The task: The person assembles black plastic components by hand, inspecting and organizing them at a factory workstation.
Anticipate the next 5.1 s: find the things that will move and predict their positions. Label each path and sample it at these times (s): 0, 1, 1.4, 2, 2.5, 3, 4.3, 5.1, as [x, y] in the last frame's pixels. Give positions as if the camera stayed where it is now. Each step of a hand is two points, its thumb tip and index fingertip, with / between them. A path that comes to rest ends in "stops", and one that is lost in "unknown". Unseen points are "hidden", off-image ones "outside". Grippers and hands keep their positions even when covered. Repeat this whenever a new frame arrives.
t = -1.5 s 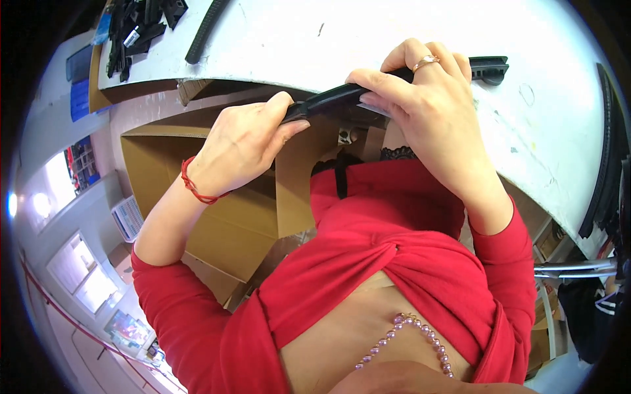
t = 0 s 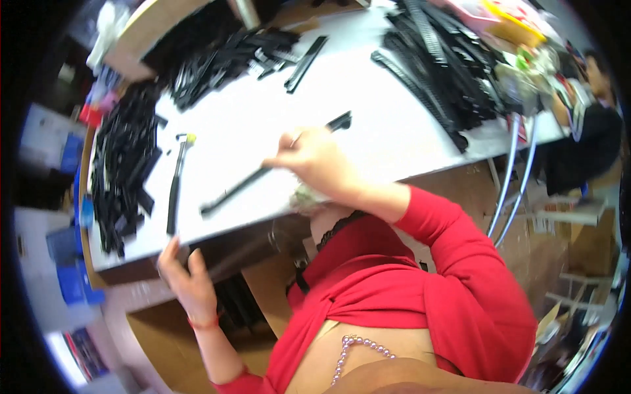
long black assembled rail: [276, 164] [368, 40] [368, 40] [450, 17] [472, 53] hidden hidden hidden
black slotted plastic rail: [307, 64] [306, 61] [297, 113] stops
left hand: [193, 254]/[178, 242] [269, 287]/[257, 277] [275, 265]/[264, 252] [267, 228]/[254, 212] [256, 232]/[241, 218] [253, 234]/[240, 222] [216, 186]/[216, 180] [215, 174]/[217, 171]
right hand: [284, 154]/[271, 154] [304, 67]/[292, 67] [295, 118]/[270, 116] [408, 30]/[401, 30] [471, 44]/[465, 49] [423, 14]/[422, 19] outside [363, 53]/[357, 46]

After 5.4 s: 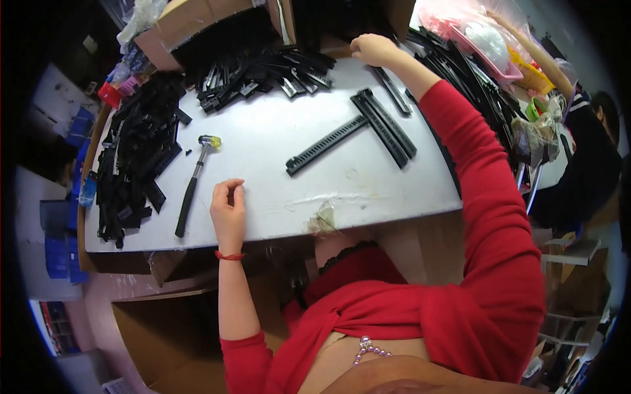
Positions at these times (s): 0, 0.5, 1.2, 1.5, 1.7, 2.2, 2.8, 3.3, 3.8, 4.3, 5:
black slotted plastic rail: [330, 143] [330, 143] [330, 143] [330, 143] [330, 143] [330, 143] [330, 143] [330, 143] [330, 143] [330, 143] [294, 159]
black slotted plastic rail: hidden hidden hidden hidden hidden hidden [345, 129] [345, 129] [345, 129] [362, 114] [352, 169]
right hand: [355, 56]/[354, 51] [348, 47]/[342, 38] [298, 41]/[320, 29] [299, 50]/[313, 43] [303, 39]/[315, 33] [359, 56]/[359, 45] [409, 90]/[414, 82] [465, 71]/[464, 50] [358, 135]/[356, 111] [359, 118]/[362, 91] [346, 187]/[360, 150]

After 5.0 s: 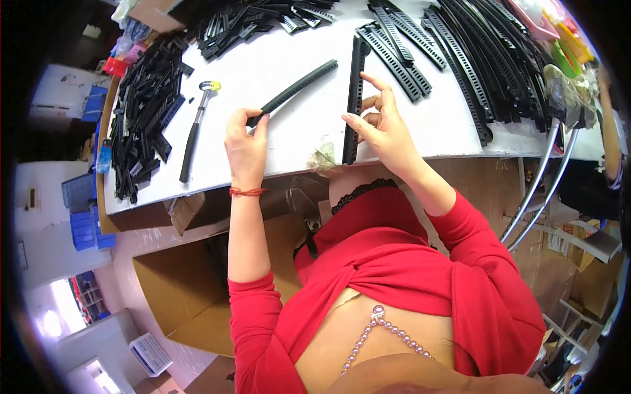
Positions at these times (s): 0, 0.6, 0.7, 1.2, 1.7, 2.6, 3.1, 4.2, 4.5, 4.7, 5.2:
black slotted plastic rail: [293, 91] [297, 86] [297, 86] [297, 86] [297, 86] [300, 109] [298, 110] [230, 155] [232, 94] [257, 73] hidden
black slotted plastic rail: [355, 98] [364, 95] [368, 101] [373, 107] stops
short black slotted piece: hidden hidden hidden hidden [263, 84] [249, 130] [245, 135] [202, 191] [207, 126] hidden hidden
left hand: [267, 118]/[261, 115] [276, 55]/[278, 46] [277, 42]/[288, 28] [292, 29]/[306, 18] [255, 91]/[261, 80] [231, 120]/[242, 117] [250, 145]/[241, 138] [204, 166]/[206, 167] [213, 107]/[207, 105] [208, 98]/[204, 95] [205, 95]/[207, 93]
right hand: [347, 117]/[365, 78] [360, 98]/[373, 90] [364, 98]/[377, 93] [366, 95]/[381, 99] [330, 95]/[336, 90] [287, 127]/[274, 123] [282, 131]/[270, 125] [281, 145]/[257, 162] [274, 290]/[255, 292] [277, 297]/[258, 294] [304, 318]/[276, 324]

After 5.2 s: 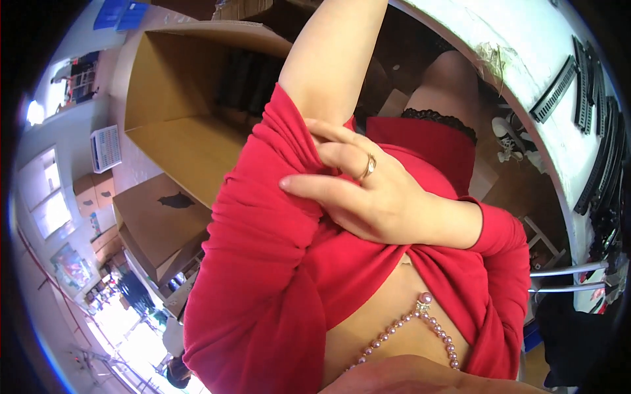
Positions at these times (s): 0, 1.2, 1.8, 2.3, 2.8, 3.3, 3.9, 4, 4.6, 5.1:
black slotted plastic rail: hidden outside outside outside [442, 3] [446, 12] [456, 9] [451, 7] stops
short black slotted piece: hidden outside outside outside [330, 4] outside [336, 10] [337, 10] outside [334, 1]
left hand: outside outside outside outside [339, 6]/[339, 11] [333, 0]/[333, 1] [344, 12]/[349, 12] [345, 10]/[352, 14] [349, 6]/outside [349, 10]/[332, 3]
right hand: [326, 201]/[289, 188] [330, 202]/[312, 177] [423, 36]/outside outside [423, 6]/outside [418, 18]/[415, 3] [436, 12]/outside [435, 9]/outside [428, 11]/outside [426, 10]/outside

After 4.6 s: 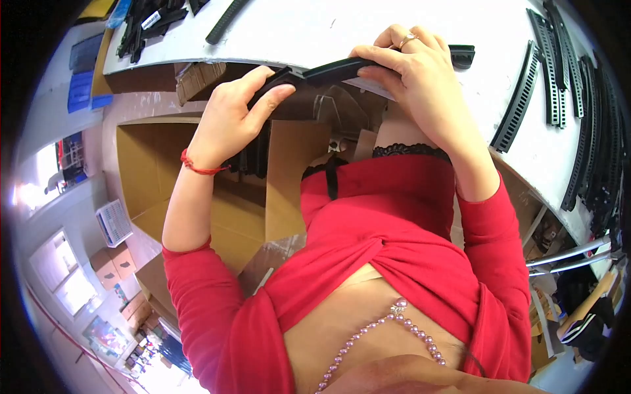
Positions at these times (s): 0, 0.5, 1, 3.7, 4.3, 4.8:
short black slotted piece: [270, 85] [274, 89] [289, 91] hidden hidden hidden
left hand: [289, 94]/[279, 83] [291, 95]/[274, 89] [303, 101]/[286, 90] unknown
right hand: [365, 71]/[356, 52] [364, 71]/[355, 52] [371, 72]/[362, 52] [490, 106]/[475, 53] unknown

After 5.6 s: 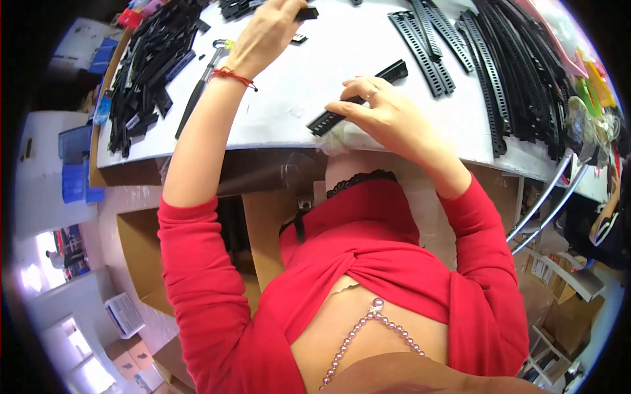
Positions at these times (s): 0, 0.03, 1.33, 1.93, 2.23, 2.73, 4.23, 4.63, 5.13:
black slotted plastic rail: [357, 98] [352, 98] [303, 117] [301, 120] [303, 122] [312, 121] [471, 11] stops
short black slotted piece: [297, 14] [294, 11] [219, 165] [230, 164] [236, 159] [253, 151] [521, 11] stops
black slotted plastic rail: [417, 54] [417, 54] [417, 54] [417, 54] [417, 54] [417, 54] [417, 54] [419, 52] [430, 61]
left hand: [296, 21]/[301, 8] [297, 17]/outside [239, 164]/[244, 149] [251, 167]/[242, 162] [254, 171]/[243, 162] [260, 166]/[251, 153] [293, 172]/[290, 152] [316, 141]/[320, 118] [280, 39]/[290, 28]
right hand: [360, 116]/[339, 106] [347, 116]/[328, 106] [286, 135]/[278, 123] [285, 140]/[279, 128] [288, 141]/[280, 130] [289, 142]/[279, 133] [432, 45]/[413, 38] [419, 52]/[421, 54] [426, 57]/[427, 58]

